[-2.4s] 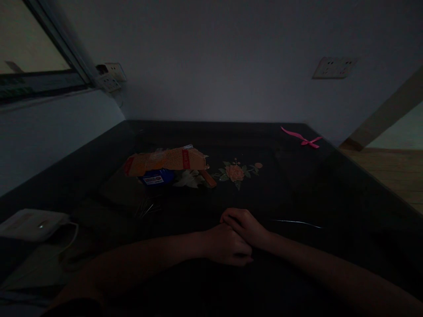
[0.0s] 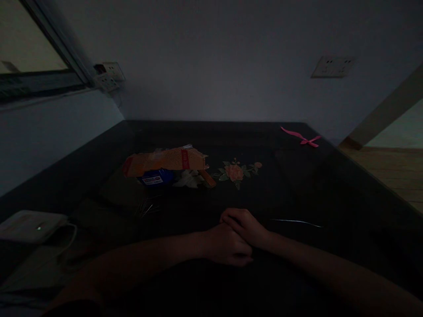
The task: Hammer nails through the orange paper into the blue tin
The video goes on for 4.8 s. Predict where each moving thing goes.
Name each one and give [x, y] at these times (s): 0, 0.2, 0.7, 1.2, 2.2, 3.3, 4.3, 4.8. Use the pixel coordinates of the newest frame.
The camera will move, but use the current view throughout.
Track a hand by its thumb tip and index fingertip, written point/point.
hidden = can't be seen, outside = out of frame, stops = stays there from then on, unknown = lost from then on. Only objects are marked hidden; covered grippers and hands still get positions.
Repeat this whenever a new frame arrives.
orange paper with red stripes: [165, 161] [165, 161] [165, 161] [165, 161] [165, 161] [169, 160] [169, 159] [188, 163]
blue tin: [155, 178] [155, 178] [155, 178] [155, 178] [155, 178] [157, 178] [157, 178] [175, 179]
wooden-handled hammer: [206, 176] [206, 176] [206, 176] [206, 176] [206, 176] [206, 176] [211, 172] [258, 184]
left hand: [248, 263]/[241, 259] [248, 263]/[241, 259] [248, 263]/[240, 259] [248, 262]/[241, 259] [248, 262]/[241, 259] [158, 178]/[158, 153] [159, 177]/[160, 154] [177, 179]/[178, 155]
right hand: [219, 222]/[219, 223] [219, 222]/[219, 224] [219, 222]/[219, 224] [219, 222]/[219, 224] [219, 222]/[219, 223] [216, 215]/[215, 213] [213, 181]/[213, 174] [257, 197]/[257, 189]

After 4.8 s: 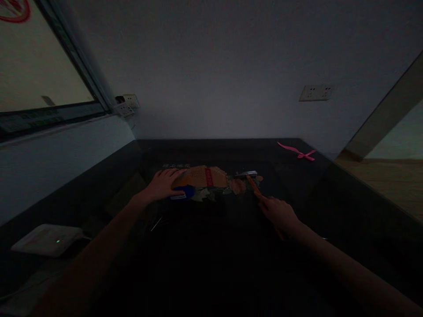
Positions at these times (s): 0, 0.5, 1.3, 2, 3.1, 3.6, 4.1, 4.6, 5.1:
orange paper with red stripes: [194, 178] [238, 192] [237, 194] [234, 193] [221, 191] stops
blue tin: [182, 193] [221, 207] stops
wooden-handled hammer: [259, 195] [283, 208] stops
left hand: [184, 193]/[185, 171] [226, 207]/[225, 177] [175, 221]/[176, 203] [211, 263]/[226, 234] [242, 238]/[249, 234] [235, 247]/[245, 235] unknown
right hand: [259, 209]/[259, 202] [277, 218]/[277, 214] [279, 196]/[277, 198] [272, 193]/[270, 186] [257, 190]/[254, 183] [277, 215]/[272, 211] [275, 243]/[270, 249] [248, 240]/[245, 238] [250, 236]/[245, 238]

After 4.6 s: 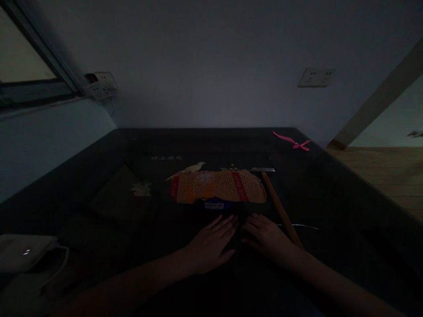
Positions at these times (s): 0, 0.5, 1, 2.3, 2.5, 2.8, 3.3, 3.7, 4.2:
left hand: [235, 254]/[240, 227] [231, 252]/[240, 226] [232, 245]/[237, 241] [216, 227]/[218, 224] [217, 225]/[217, 225] [221, 227]/[221, 225] [216, 222]/[216, 222] [213, 218]/[215, 219] [221, 227]/[229, 233]

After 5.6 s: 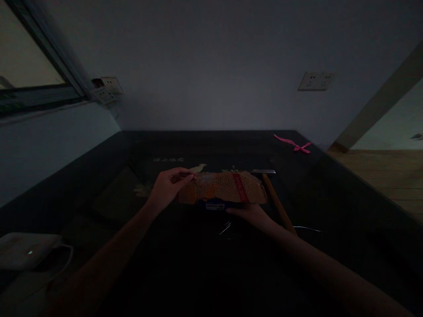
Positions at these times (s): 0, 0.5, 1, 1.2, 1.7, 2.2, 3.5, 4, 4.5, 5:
wooden-handled hammer: [277, 202] [277, 202] [277, 202] [277, 202] [277, 197] [279, 197] hidden [258, 189] [262, 186] [263, 184]
steel nail: [194, 176] [190, 175] [195, 180] [193, 176] [219, 176] stops
left hand: [193, 177]/[194, 177] [190, 175]/[190, 178] [193, 181]/[193, 182] [193, 176]/[193, 176] [218, 174]/[219, 173] [219, 175]/[220, 175] [217, 177]/[220, 177] stops
right hand: [227, 203]/[226, 193] [225, 197]/[224, 190] [232, 202]/[230, 192] [242, 204]/[240, 193] [272, 208]/[271, 191] [280, 204]/[278, 189] unknown

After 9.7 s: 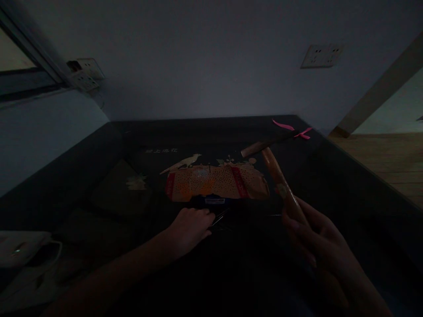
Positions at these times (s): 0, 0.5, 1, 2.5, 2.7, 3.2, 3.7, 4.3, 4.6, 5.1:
wooden-handled hammer: [285, 191] [283, 193] [282, 192] [278, 193] [277, 193] [272, 191] [266, 183] [262, 181] [259, 182] [256, 187]
steel nail: [217, 221] [217, 220] [217, 222] [213, 161] [215, 163] [215, 167] stops
left hand: [207, 232]/[208, 229] [204, 232]/[205, 236] [211, 234]/[209, 236] [213, 159]/[211, 157] [215, 161]/[213, 160] [214, 166]/[215, 166] stops
right hand: [282, 216]/[278, 195] [282, 217]/[277, 196] [281, 217]/[274, 198] [279, 219]/[271, 199] [278, 220]/[271, 198] [271, 216]/[265, 192] [262, 207]/[255, 181] [261, 204]/[250, 176] [258, 207]/[246, 178] [259, 209]/[245, 184]

